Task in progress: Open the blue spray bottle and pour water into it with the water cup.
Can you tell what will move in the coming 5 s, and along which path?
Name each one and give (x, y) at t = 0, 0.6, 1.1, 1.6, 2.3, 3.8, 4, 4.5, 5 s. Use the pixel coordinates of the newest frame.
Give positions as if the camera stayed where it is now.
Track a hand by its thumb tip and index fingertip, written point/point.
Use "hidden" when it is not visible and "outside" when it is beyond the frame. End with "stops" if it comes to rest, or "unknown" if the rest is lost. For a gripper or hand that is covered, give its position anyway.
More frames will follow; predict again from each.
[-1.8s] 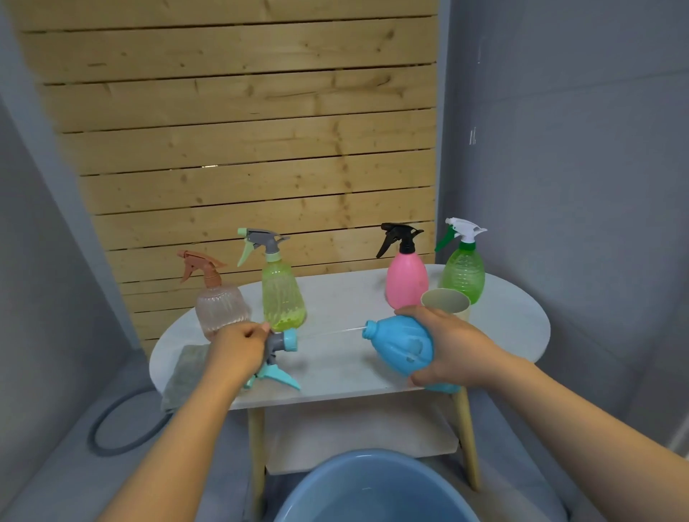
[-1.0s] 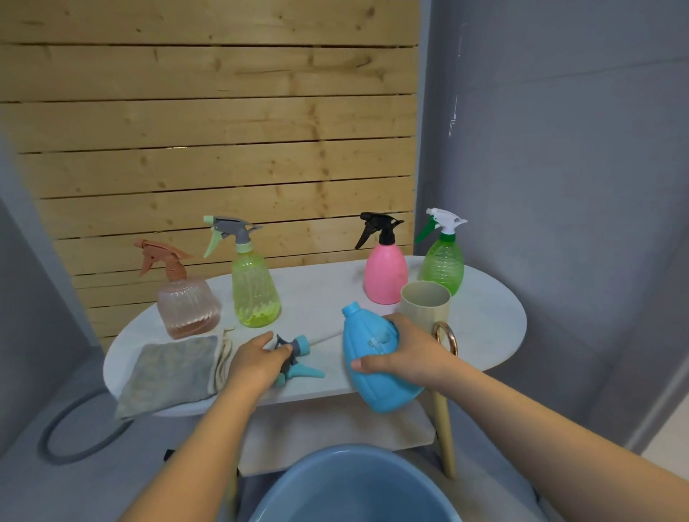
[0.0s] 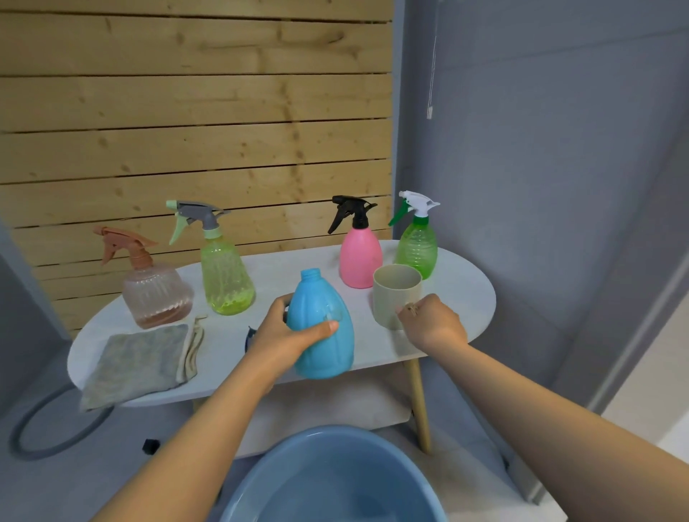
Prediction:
blue spray bottle body: (320, 327) (298, 379) outside outside outside (293, 519) stops
beige cup with ring handle: (396, 295) (363, 323) (344, 493) outside outside (322, 477) (322, 474) (318, 469) (318, 465)
left hand: (335, 319)/(305, 292) (311, 394)/(288, 330) outside/(279, 469) outside/(268, 515) outside/(261, 521) outside/(276, 496) stops
right hand: (402, 305)/(419, 313) (400, 319)/(396, 336) (379, 449)/(391, 476) (354, 491)/(371, 509) (352, 510)/outside (344, 457)/(366, 470) (346, 454)/(364, 469) (340, 453)/(362, 464) (339, 448)/(358, 459)

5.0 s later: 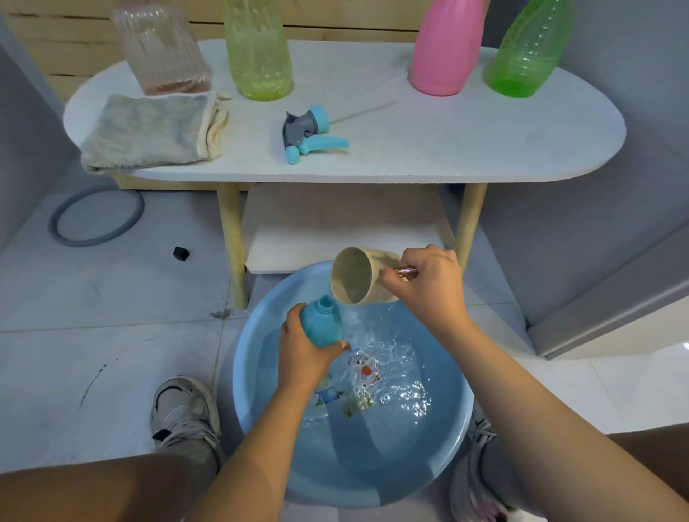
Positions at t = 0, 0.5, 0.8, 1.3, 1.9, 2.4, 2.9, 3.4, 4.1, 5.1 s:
blue spray bottle body: (322, 323) (322, 321) (322, 320) (323, 322) (325, 322) (327, 321) (327, 322) (327, 322) (325, 323) (309, 334)
beige cup with ring handle: (364, 277) (362, 276) (361, 276) (362, 272) (360, 268) (356, 266) (355, 263) (350, 263) (371, 263) (375, 362)
left hand: (346, 342)/(309, 304) (346, 339)/(309, 302) (347, 339)/(309, 302) (347, 340)/(311, 304) (349, 339)/(315, 304) (350, 338)/(319, 306) (351, 338)/(319, 308) (350, 338)/(315, 306) (347, 338)/(307, 300) (333, 347)/(299, 315)
right hand: (385, 269)/(407, 281) (384, 264)/(403, 281) (382, 265)/(400, 281) (381, 264)/(400, 278) (376, 266)/(395, 278) (371, 264)/(391, 280) (370, 264)/(388, 280) (369, 265)/(384, 284) (389, 262)/(410, 280) (385, 351)/(386, 363)

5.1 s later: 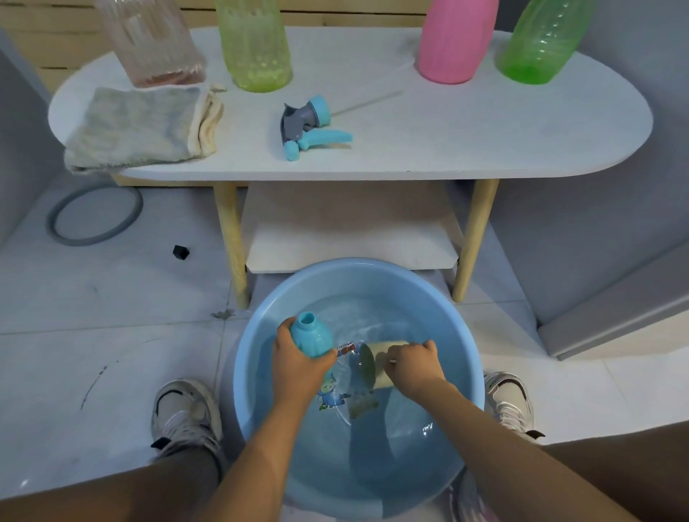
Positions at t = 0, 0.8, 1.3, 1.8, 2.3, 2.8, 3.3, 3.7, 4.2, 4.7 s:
blue spray bottle body: (312, 337) (319, 333) (325, 332) stops
beige cup with ring handle: (380, 365) (367, 308) (359, 292) (356, 287) (358, 283) (359, 280) (358, 280) (359, 277) (357, 273) (351, 276)
left hand: (337, 351)/(301, 318) (344, 348)/(305, 315) (350, 345)/(310, 311) stops
right hand: (391, 353)/(392, 366) (391, 303)/(416, 320) (383, 289)/(408, 309) (377, 288)/(401, 307) (381, 278)/(404, 300) (379, 278)/(401, 298) (378, 278)/(398, 297) (377, 277)/(397, 296) (373, 278)/(395, 296) (366, 278)/(389, 298)

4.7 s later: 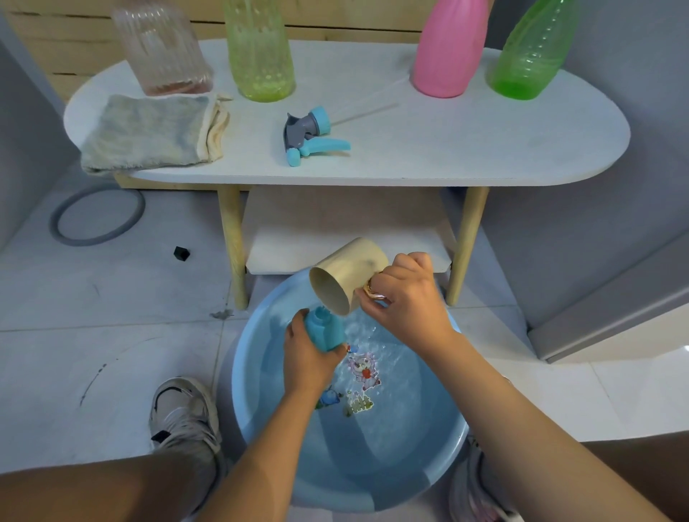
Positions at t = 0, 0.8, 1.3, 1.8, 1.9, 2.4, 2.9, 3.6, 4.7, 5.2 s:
blue spray bottle body: (325, 329) (325, 329) (325, 328) (322, 332) (318, 332) (312, 334) (310, 331) (324, 329) stops
beige cup with ring handle: (348, 276) (340, 275) (341, 270) (391, 311) (391, 331) (377, 372) (376, 339) (353, 288) (355, 275) (353, 273)
left hand: (347, 343)/(311, 311) (347, 341)/(313, 311) (348, 341)/(313, 311) (345, 345)/(308, 312) (341, 346)/(306, 312) (335, 346)/(297, 313) (331, 344)/(295, 312) (347, 343)/(310, 308) stops
right hand: (362, 278)/(383, 297) (356, 280)/(373, 301) (362, 276)/(376, 297) (399, 315)/(409, 329) (399, 342)/(408, 352) (388, 358)/(403, 371) (400, 333)/(412, 340) (376, 290)/(400, 308) (373, 277)/(393, 298) (372, 275)/(390, 294)

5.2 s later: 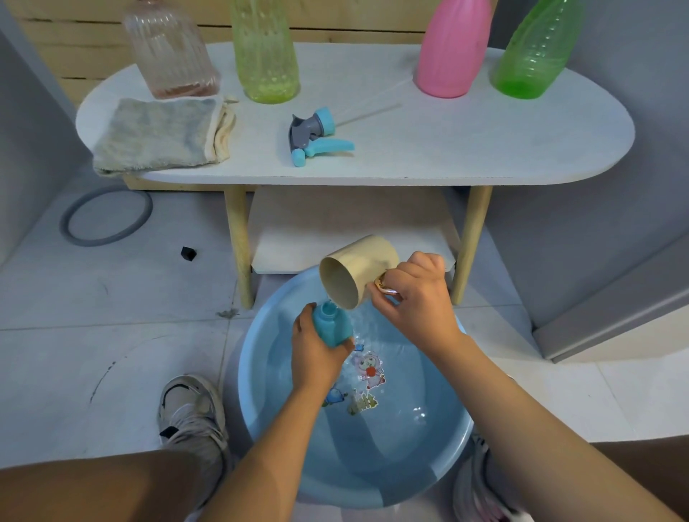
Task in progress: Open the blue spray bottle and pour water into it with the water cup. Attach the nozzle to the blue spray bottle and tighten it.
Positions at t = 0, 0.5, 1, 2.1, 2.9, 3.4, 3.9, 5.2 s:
blue spray bottle body: (333, 324) (332, 325) (332, 324) (333, 323) (323, 306) (331, 158) (375, 131) (264, 174)
grey and blue spray nozzle: (309, 133) (309, 133) (309, 133) (309, 133) (309, 133) hidden hidden (312, 154)
beige cup with ring handle: (357, 271) (356, 268) (351, 270) (349, 268) (404, 257) outside (581, 8) outside
left hand: (352, 337)/(319, 306) (351, 338)/(320, 307) (352, 337)/(318, 306) (353, 334)/(321, 305) (343, 318)/(316, 264) (374, 162)/(328, 82) (410, 133)/(368, 70) (291, 177)/(260, 121)
right hand: (376, 274)/(394, 292) (371, 274)/(391, 292) (367, 278)/(385, 295) (371, 276)/(386, 295) (439, 241)/(449, 256) (550, 75)/(561, 111) (532, 95)/(513, 127) (317, 179)/(300, 142)

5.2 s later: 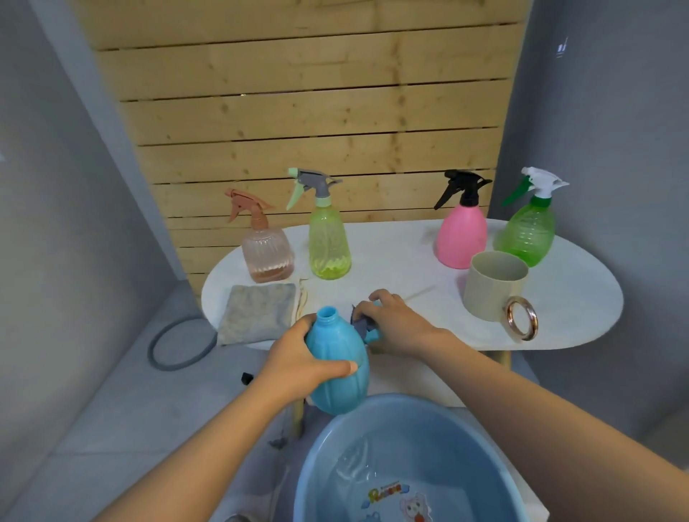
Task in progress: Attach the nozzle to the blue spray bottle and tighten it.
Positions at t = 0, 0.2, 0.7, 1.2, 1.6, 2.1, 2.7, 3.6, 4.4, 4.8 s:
blue spray bottle body: (338, 362) (344, 363) (354, 381) (365, 378) (375, 376) (382, 366) (379, 349) (396, 358) (398, 342) (395, 336)
grey and blue spray nozzle: (365, 327) (378, 330) (424, 241) (457, 187) (419, 214) (384, 266) (384, 274) (375, 275) (396, 247) (398, 252)
left hand: (358, 368)/(335, 322) (364, 370)/(339, 321) (374, 391)/(353, 336) (381, 389)/(365, 336) (393, 386)/(375, 335) (403, 373)/(383, 326) (399, 354)/(379, 306) (415, 362)/(400, 310) (419, 340)/(398, 293) (421, 335)/(398, 283)
right hand: (368, 345)/(355, 316) (384, 348)/(365, 312) (429, 233)/(414, 233) (492, 171)/(451, 180) (445, 201)/(414, 209) (397, 255)/(375, 260) (411, 297)/(388, 273) (384, 303)/(373, 300) (388, 281)/(375, 279) (388, 275)/(382, 276)

